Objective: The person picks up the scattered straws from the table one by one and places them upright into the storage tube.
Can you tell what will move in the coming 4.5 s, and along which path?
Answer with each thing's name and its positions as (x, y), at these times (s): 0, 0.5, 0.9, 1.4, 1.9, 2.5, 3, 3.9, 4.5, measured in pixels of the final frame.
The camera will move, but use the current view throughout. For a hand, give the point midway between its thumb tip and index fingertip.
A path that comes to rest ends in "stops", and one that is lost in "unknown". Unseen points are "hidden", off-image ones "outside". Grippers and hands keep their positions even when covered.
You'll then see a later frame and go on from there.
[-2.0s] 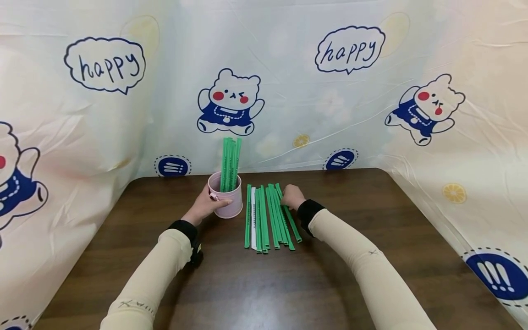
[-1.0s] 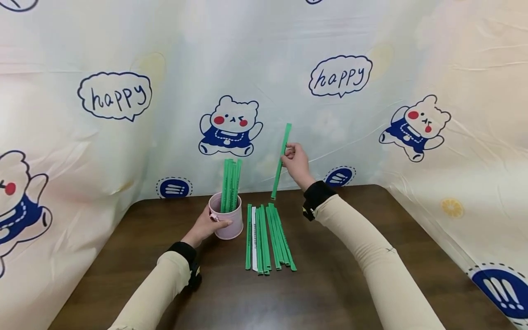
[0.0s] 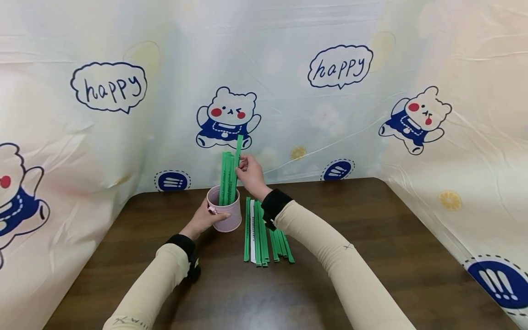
green wrapped straw: (284, 234) (284, 234) (284, 234) (284, 234) (284, 234) (284, 234) (285, 231) (277, 186) (243, 154)
right hand: (228, 161) (229, 174) (228, 180) (228, 181) (250, 175) (273, 208) (271, 215) (267, 165) (240, 139)

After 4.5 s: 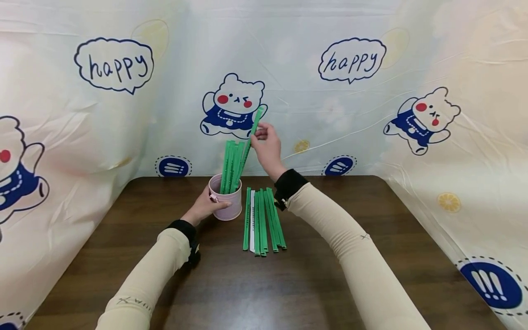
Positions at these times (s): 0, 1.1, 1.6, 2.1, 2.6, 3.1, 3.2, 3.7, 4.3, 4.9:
green wrapped straw: (249, 145) (240, 169) (238, 169) hidden hidden hidden hidden hidden hidden hidden
green wrapped straw: (278, 218) (278, 218) (278, 218) (278, 218) (279, 219) (285, 215) (286, 208) (268, 147) (247, 150) (239, 169)
right hand: (247, 129) (234, 166) (251, 163) (268, 198) (268, 203) (273, 198) (276, 192) (262, 132) (243, 140) (233, 166)

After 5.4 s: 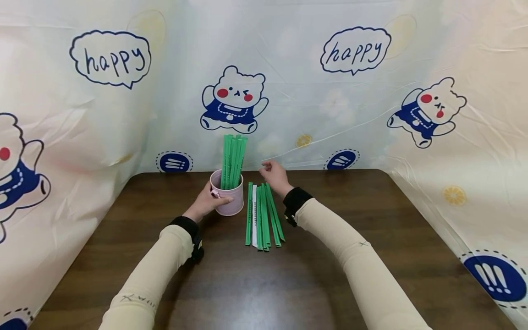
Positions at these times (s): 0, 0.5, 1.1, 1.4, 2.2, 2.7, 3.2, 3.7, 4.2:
green wrapped straw: (276, 213) (276, 213) (278, 213) (282, 203) (268, 124) (241, 132) (232, 157) (231, 164) hidden
right hand: (253, 168) (267, 198) (266, 198) (270, 191) (263, 110) (235, 123) (225, 149) (223, 162) (237, 158)

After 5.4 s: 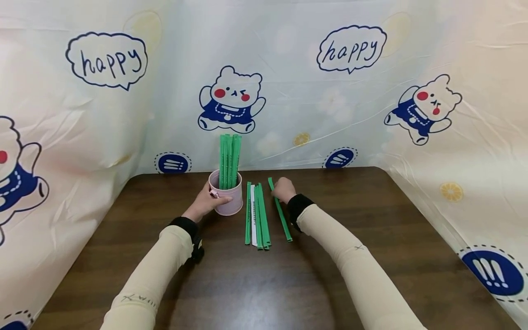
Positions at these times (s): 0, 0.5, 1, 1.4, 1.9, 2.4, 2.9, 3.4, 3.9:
green wrapped straw: (280, 209) (284, 157) (250, 134) (233, 142) (230, 159) (232, 163) hidden hidden hidden
right hand: (270, 192) (277, 137) (246, 113) (227, 126) (224, 146) (228, 155) (255, 196) stops

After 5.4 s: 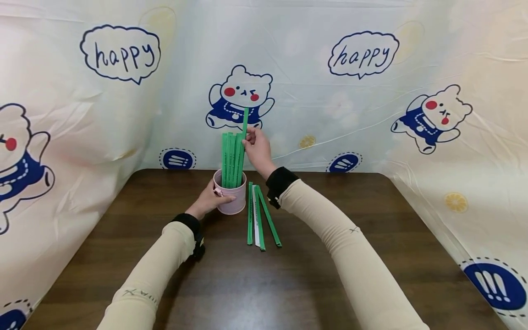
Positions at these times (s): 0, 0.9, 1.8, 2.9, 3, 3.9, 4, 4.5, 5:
green wrapped straw: (243, 147) (242, 161) hidden hidden hidden hidden hidden hidden hidden
green wrapped straw: (269, 216) (269, 216) (270, 216) (272, 142) (264, 137) (238, 161) (238, 162) hidden hidden
right hand: (237, 135) (236, 158) (259, 200) (267, 125) (261, 120) (231, 155) (232, 157) (251, 187) (253, 201)

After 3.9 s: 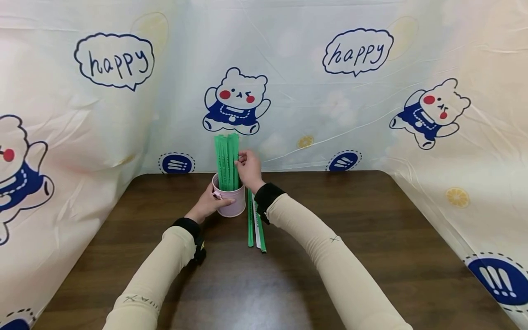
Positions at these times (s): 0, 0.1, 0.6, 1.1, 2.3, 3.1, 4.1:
green wrapped straw: (260, 221) (260, 221) (260, 221) (265, 221) (261, 126) (228, 155) hidden
right hand: (229, 157) (229, 160) (250, 189) (252, 203) (254, 110) (221, 143) (244, 171)

